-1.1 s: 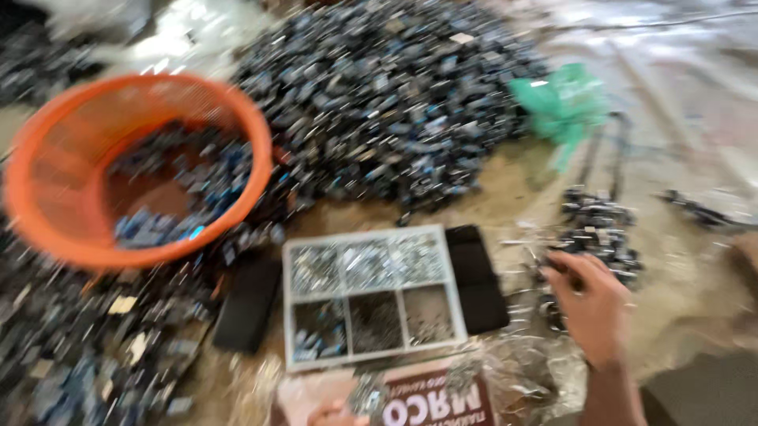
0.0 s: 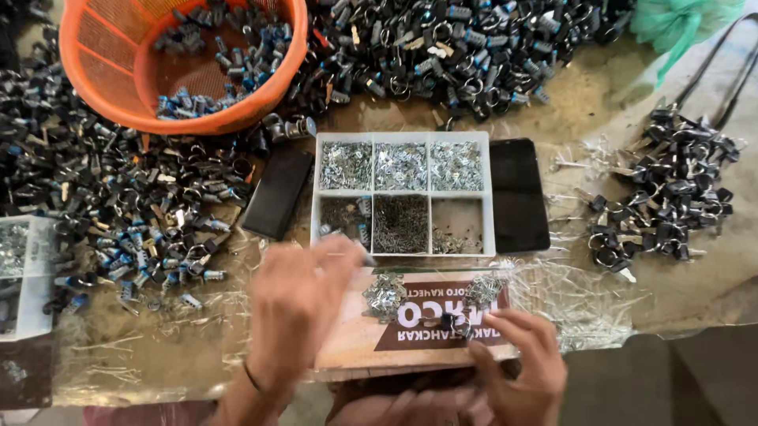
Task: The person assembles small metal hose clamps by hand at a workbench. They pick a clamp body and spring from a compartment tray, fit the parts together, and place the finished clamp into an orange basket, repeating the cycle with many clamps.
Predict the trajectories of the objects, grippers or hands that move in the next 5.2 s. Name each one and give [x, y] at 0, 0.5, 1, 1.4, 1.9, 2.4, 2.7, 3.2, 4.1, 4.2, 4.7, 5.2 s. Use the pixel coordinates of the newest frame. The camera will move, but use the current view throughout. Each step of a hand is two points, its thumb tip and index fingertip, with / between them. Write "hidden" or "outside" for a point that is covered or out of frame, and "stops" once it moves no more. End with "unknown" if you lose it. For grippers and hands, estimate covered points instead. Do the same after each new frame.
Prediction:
small grey and blue lock cylinder: [364, 254] [452, 308] [449, 293] [384, 228] [405, 228] [416, 238] [412, 240] [402, 230] [415, 235] [413, 238] [398, 225] [399, 224]
left hand: [347, 261]/[358, 249] [444, 326]/[443, 291] [446, 309]/[437, 281] [393, 240]/[382, 209] [405, 245]/[398, 212] [416, 251]/[398, 221] [415, 252]/[405, 223] [409, 244]/[393, 215] [414, 248]/[409, 219] [413, 248]/[408, 220] [402, 240]/[389, 210] [405, 237]/[390, 206]
right hand: [473, 339]/[492, 315] [455, 323]/[467, 310] [458, 313]/[466, 306] [431, 231]/[434, 208] [426, 230]/[424, 224] [428, 232]/[424, 234] [428, 240]/[429, 235] [415, 217]/[415, 206] [433, 241]/[429, 229] [426, 242]/[425, 237] [414, 214]/[417, 203] [424, 222]/[423, 216]

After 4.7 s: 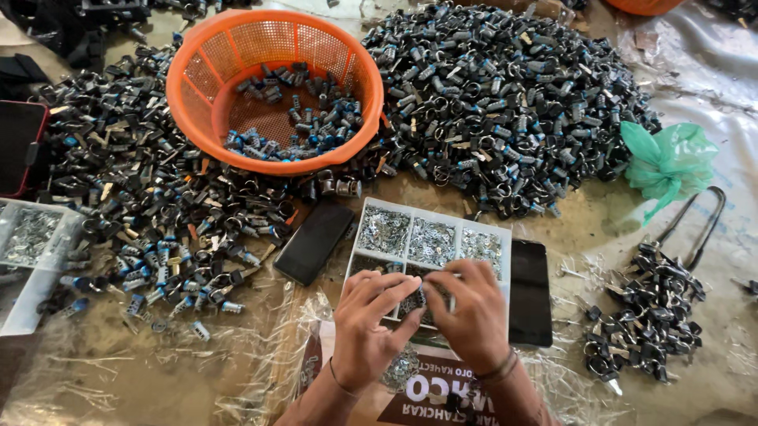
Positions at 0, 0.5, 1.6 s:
left hand: [417, 310]/[413, 281] [418, 307]/[415, 277] [418, 314]/[428, 287]
right hand: [426, 287]/[431, 278] [435, 297]/[435, 291] [426, 310]/[426, 302]

